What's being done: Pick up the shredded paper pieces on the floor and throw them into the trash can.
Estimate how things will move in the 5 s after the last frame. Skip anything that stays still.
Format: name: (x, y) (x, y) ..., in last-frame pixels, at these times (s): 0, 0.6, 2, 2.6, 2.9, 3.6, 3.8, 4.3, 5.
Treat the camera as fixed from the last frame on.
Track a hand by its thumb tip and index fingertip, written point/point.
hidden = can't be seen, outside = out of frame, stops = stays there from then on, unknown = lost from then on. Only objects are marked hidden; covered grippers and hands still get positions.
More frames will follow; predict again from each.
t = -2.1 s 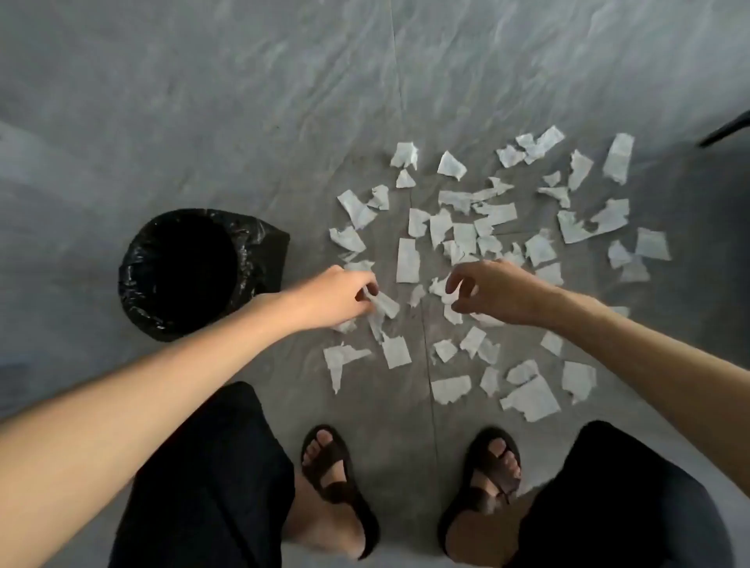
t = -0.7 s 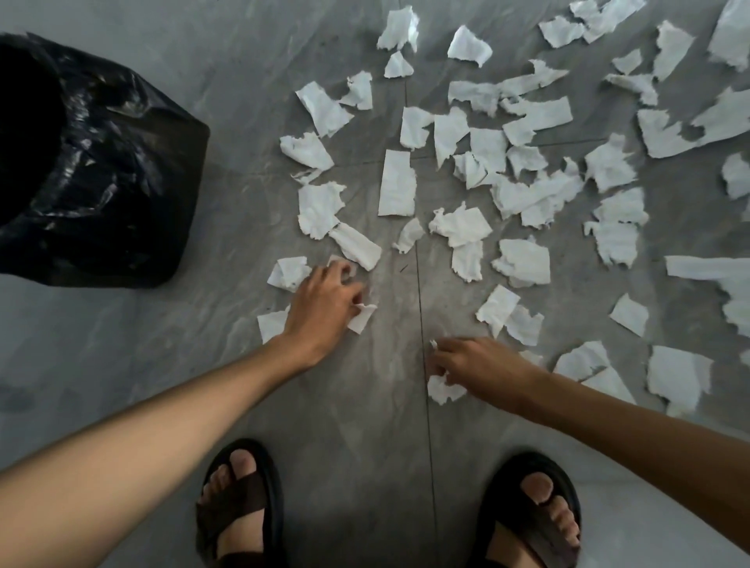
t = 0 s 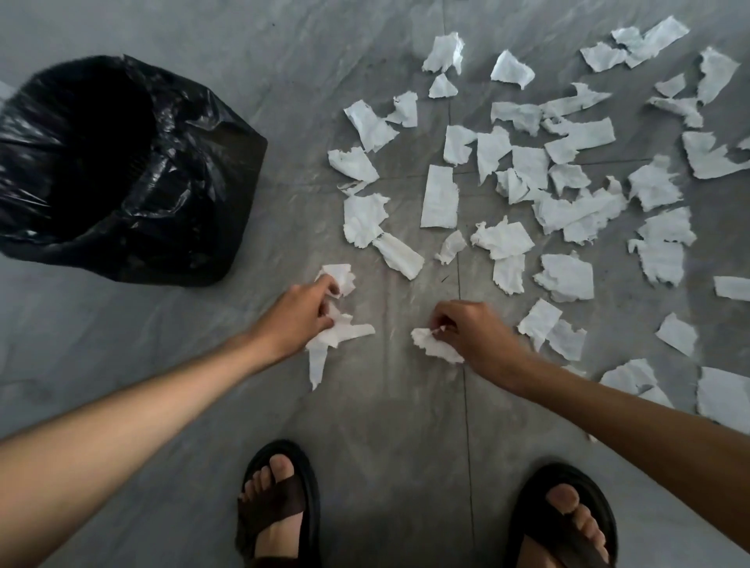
L-shaped paper scrap: (333, 336) (319, 276) hidden hidden hidden hidden hidden hidden hidden
wide paper scrap: (435, 343) (406, 293) hidden hidden hidden hidden hidden hidden hidden
narrow paper strip: (398, 254) (398, 254) (398, 254) (402, 249) (441, 242) (432, 243) (399, 217) (106, 66) hidden
ragged paper scrap: (364, 218) (364, 218) (364, 218) (364, 218) (364, 218) (369, 229) (332, 181) (116, 185) hidden
creased paper scrap: hidden hidden (277, 260) (344, 268) (345, 283) hidden hidden hidden hidden
left hand: (328, 325)/(335, 300) (307, 268)/(305, 261) (187, 127)/(203, 105) (349, 285)/(345, 252) (344, 285)/(341, 284) (361, 226)/(359, 224) (317, 172)/(312, 166) (89, 175)/(91, 164) (210, 134)/(218, 102)
right hand: (440, 332)/(435, 329) (399, 275)/(400, 269) (292, 142)/(275, 126) (417, 258)/(407, 242) (448, 258)/(449, 246) (439, 245)/(437, 242) (395, 221)/(392, 217) (134, 83)/(124, 70) (307, 122)/(300, 118)

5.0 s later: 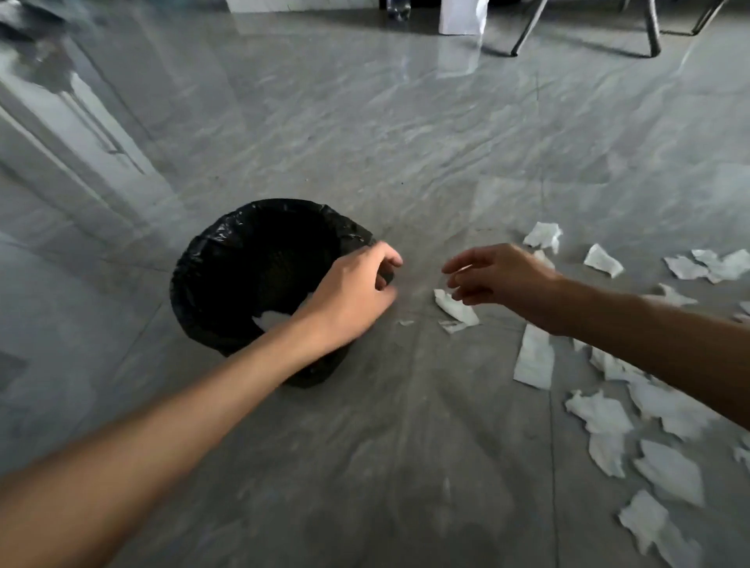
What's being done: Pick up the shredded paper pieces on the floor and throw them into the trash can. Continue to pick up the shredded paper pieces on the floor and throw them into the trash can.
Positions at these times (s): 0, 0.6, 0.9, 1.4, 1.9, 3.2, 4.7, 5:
rectangular paper strip: (534, 357) (534, 357) (537, 355) (495, 351) (421, 334) (270, 287) hidden hidden
jagged paper scrap: (599, 412) (575, 409) (616, 413) (562, 403) (448, 311) (332, 208) hidden hidden
folded paper scrap: (456, 308) (456, 308) (456, 308) (456, 308) (441, 300) hidden hidden hidden
double paper scrap: (656, 529) (656, 529) (656, 529) (656, 529) hidden hidden (681, 551) (661, 556)
left hand: (398, 290)/(409, 268) (543, 386)/(555, 364) (537, 384)/(540, 357) (479, 349)/(477, 344) (409, 334)/(411, 333) (251, 292)/(260, 287) (657, 547)/(696, 532) (646, 534)/(657, 535)
right hand: (465, 291)/(456, 285) (602, 420)/(602, 414) (634, 416)/(640, 415) (569, 399)/(570, 395) (463, 324)/(457, 306) (323, 214)/(324, 204) outside outside

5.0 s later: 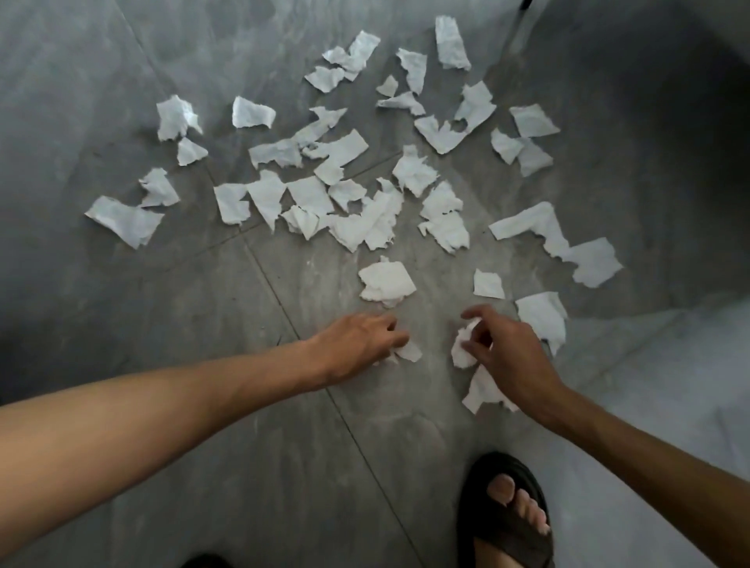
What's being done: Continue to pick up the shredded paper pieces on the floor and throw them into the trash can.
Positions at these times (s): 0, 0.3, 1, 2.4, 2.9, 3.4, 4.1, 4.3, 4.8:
broad paper scrap: (387, 281) (388, 276) (380, 249) hidden hidden hidden hidden hidden hidden
double paper scrap: (407, 350) (408, 320) hidden hidden hidden hidden hidden hidden hidden
oblong paper scrap: (465, 345) (464, 354) (412, 291) hidden hidden hidden hidden hidden hidden
large paper scrap: (485, 391) (485, 391) (485, 391) (485, 391) (485, 391) (495, 393) (497, 302) (453, 267) (333, 250)
long ragged paper scrap: (367, 219) (367, 219) (367, 219) (367, 219) (367, 219) (367, 219) (388, 222) (389, 231) (229, 193)
left hand: (386, 347)/(396, 339) (387, 320)/(388, 319) (364, 241)/(369, 237) outside (220, 241)/(242, 224) (389, 300)/(397, 294) (373, 239)/(376, 236) (377, 241)/(377, 240) (208, 152)/(199, 145)
right hand: (466, 345)/(465, 329) (467, 340)/(469, 337) (416, 282)/(418, 280) outside (357, 277)/(339, 276) (489, 384)/(476, 351) (491, 293)/(499, 287) (450, 255)/(453, 248) (339, 226)/(339, 213)

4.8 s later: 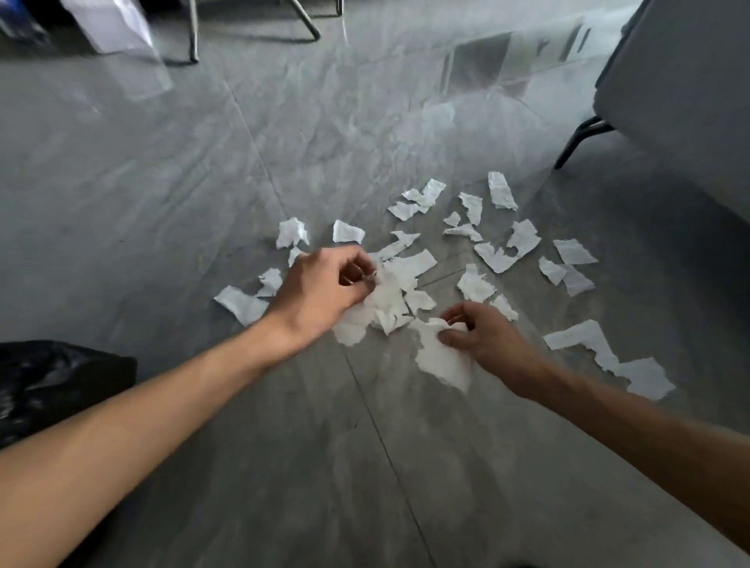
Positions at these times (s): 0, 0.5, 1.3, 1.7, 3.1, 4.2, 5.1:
large paper scrap: (442, 353) (102, 331) hidden hidden hidden hidden hidden
long ragged paper scrap: (369, 305) (36, 332) hidden hidden hidden hidden hidden
wrinkled paper strip: (240, 305) (240, 305) (240, 305) (240, 305) (240, 301) (290, 310) (86, 417)
pointed paper scrap: hidden hidden hidden hidden hidden (351, 282) (39, 330)
trash can with black liner: (53, 381) (53, 381) (53, 381) outside (85, 443) stops
left hand: (369, 280)/(368, 277) outside outside outside (277, 321)/(267, 306) (282, 289)/(286, 289) (50, 432)/(58, 423)
right hand: (433, 332)/(433, 321) (138, 307)/(129, 293) outside (7, 395)/(28, 383) (322, 302)/(318, 294) (358, 275)/(362, 273) (68, 312)/(63, 304)

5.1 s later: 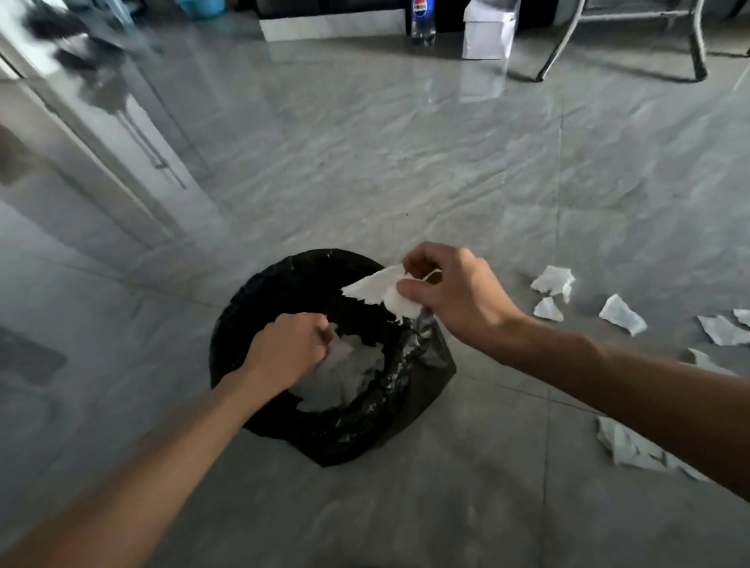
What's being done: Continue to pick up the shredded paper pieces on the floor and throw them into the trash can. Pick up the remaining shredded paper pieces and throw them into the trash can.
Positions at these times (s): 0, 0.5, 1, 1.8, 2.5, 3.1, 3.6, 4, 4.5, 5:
torn paper scrap: outside outside outside outside outside outside (462, 267) hidden hidden hidden
long bent paper strip: hidden hidden hidden outside outside outside (579, 346) (438, 317) hidden hidden
left hand: (327, 345)/(332, 342) (409, 303)/(422, 283) outside outside outside outside (497, 259)/(502, 254) (334, 349)/(336, 337) (396, 288)/(403, 270) (708, 466)/(715, 448)
right hand: (400, 282)/(401, 274) (463, 313)/(449, 300) outside outside outside outside (587, 334)/(585, 329) (455, 300)/(440, 298) (470, 288)/(449, 279) outside

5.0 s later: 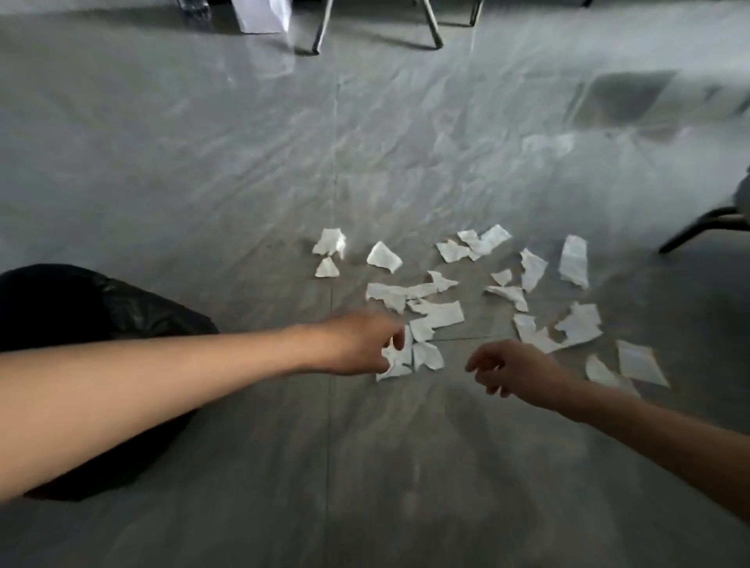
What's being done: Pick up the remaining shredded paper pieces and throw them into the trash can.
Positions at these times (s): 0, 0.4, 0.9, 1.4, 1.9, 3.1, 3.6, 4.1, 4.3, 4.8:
crumpled paper scrap: (394, 368) (402, 370) (396, 383) (411, 377) (378, 382) hidden hidden hidden hidden hidden
small creased paper scrap: (608, 375) (591, 369) (595, 397) (565, 406) (426, 360) (35, 329) hidden hidden hidden hidden
left hand: (387, 360)/(399, 343) (388, 377)/(398, 359) (393, 378)/(390, 376) (403, 378)/(402, 377) (374, 382)/(382, 371) (4, 387)/(17, 375) (164, 294)/(175, 285) (429, 343)/(435, 330) (430, 342)/(434, 323) (422, 337)/(418, 335)
right hand: (483, 381)/(471, 378) (592, 375)/(598, 363) (602, 382)/(600, 373) (566, 398)/(567, 399) (429, 365)/(428, 357) (29, 329)/(31, 324) (262, 275)/(246, 273) (515, 351)/(510, 341) (529, 347)/(531, 330) (556, 325)/(555, 324)

